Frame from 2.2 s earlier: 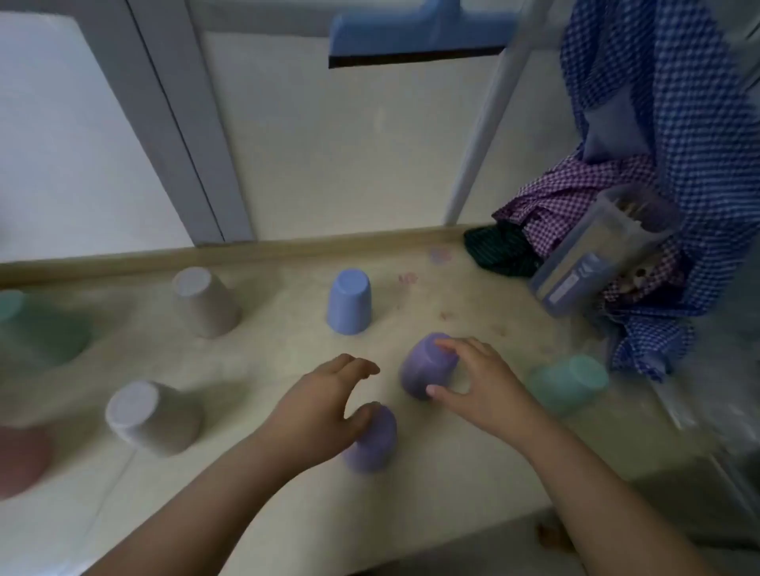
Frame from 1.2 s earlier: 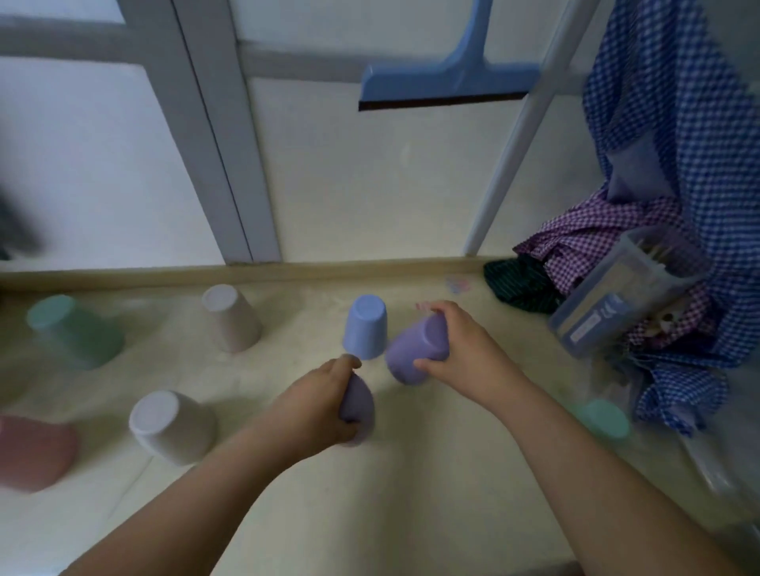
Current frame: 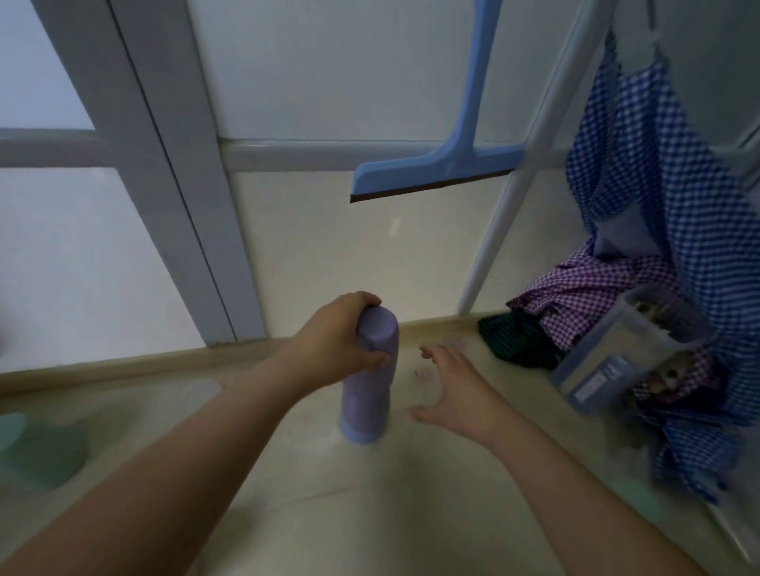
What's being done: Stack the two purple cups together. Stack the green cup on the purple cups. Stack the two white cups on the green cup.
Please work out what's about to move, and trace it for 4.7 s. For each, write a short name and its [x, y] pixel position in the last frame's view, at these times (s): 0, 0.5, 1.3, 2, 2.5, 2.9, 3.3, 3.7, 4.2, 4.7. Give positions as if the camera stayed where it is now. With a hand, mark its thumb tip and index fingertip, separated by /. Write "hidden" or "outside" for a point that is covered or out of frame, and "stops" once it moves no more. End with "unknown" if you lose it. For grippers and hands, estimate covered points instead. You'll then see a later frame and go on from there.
purple cup: [373, 350] [363, 399] stops
green cup: [635, 496] [635, 496] [608, 511] [401, 348] [362, 373] [357, 385] stops
white cup: [199, 397] [199, 397] [199, 397] [199, 397] [199, 397] [199, 397] [220, 409] [221, 415] [220, 339] [390, 299]
white cup: outside outside outside outside outside outside [141, 573] [57, 540] [86, 433] [278, 310]
left hand: [386, 354]/[379, 297] [445, 384]/[445, 333] [524, 474]/[528, 435] [304, 390]/[300, 339] [220, 443]/[216, 393] [147, 528]/[139, 471] outside/[145, 520] [77, 550]/[59, 489] [114, 447]/[87, 366] [310, 311]/[292, 218]
right hand: [401, 411]/[418, 343] [459, 433]/[477, 363] [610, 527]/[612, 467] [396, 361]/[396, 289] [350, 383]/[350, 304] [215, 446]/[200, 374] [203, 458]/[185, 400] [186, 432]/[174, 385] [191, 363]/[177, 302] [374, 313]/[371, 233]

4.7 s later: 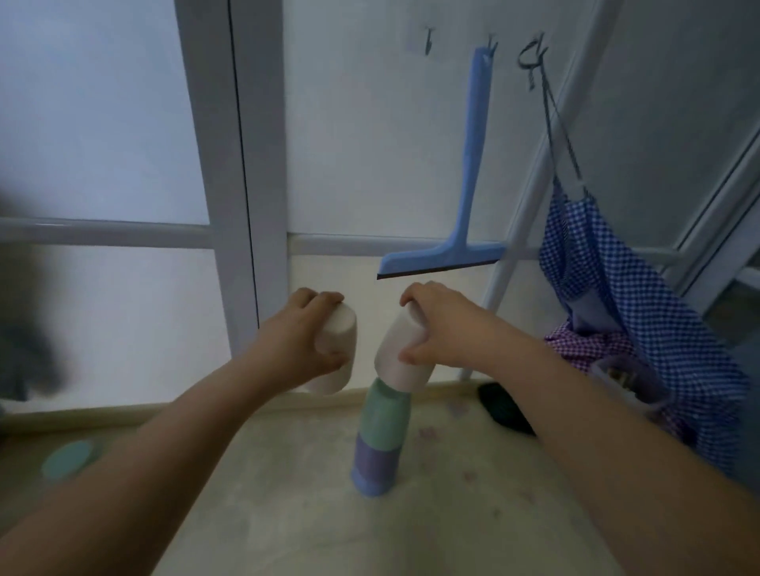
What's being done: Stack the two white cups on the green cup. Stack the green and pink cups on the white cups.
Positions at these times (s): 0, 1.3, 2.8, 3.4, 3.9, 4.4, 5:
white cup: [405, 353] [385, 422] stops
white cup: [332, 349] [402, 373] hidden hidden [393, 400] stops
green cup: [71, 461] [71, 461] [64, 489] [131, 400] [386, 292] [404, 349] [400, 373]
pink cup: hidden hidden outside [34, 458] [297, 289] [347, 310] [439, 276]
left hand: [351, 354]/[342, 289] [425, 372]/[417, 302] outside [28, 460]/[31, 392] [319, 287]/[314, 224] [365, 307]/[360, 247] [466, 266]/[462, 201]
right hand: [397, 356]/[396, 301] [443, 388]/[443, 305] [50, 492]/[25, 439] [106, 410]/[97, 356] [372, 292]/[368, 237] [401, 348]/[397, 298] [475, 341]/[476, 266]

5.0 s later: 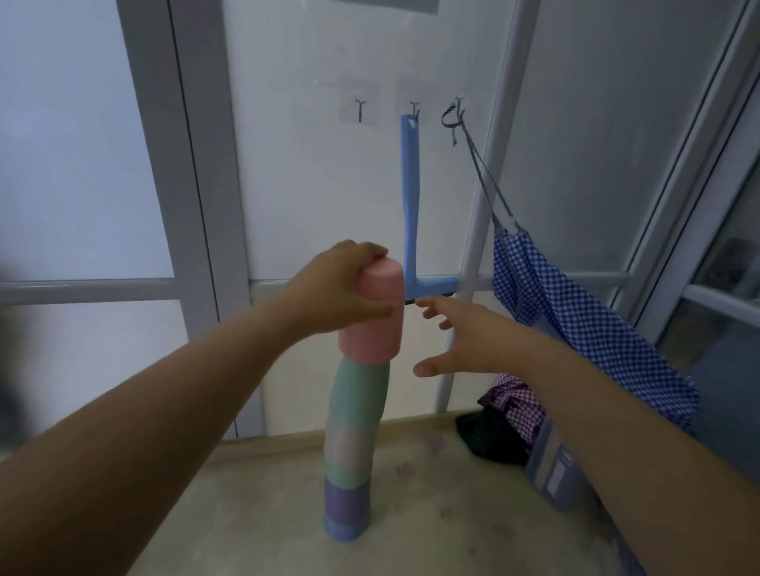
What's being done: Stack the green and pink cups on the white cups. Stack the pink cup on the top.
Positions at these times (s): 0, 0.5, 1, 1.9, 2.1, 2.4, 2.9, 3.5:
pink cup: [374, 312] [370, 355] [365, 361] stops
pink cup: hidden hidden hidden outside outside outside [304, 255] [383, 322]
left hand: [392, 302]/[387, 245] [391, 332]/[383, 282] [121, 395]/[118, 352] outside outside outside [318, 249]/[312, 187] [401, 314]/[399, 265]
right hand: [407, 371]/[413, 300] [410, 372]/[412, 300] [186, 400]/[181, 323] outside outside [95, 471]/[97, 418] [386, 336]/[380, 270] [428, 359]/[421, 299]

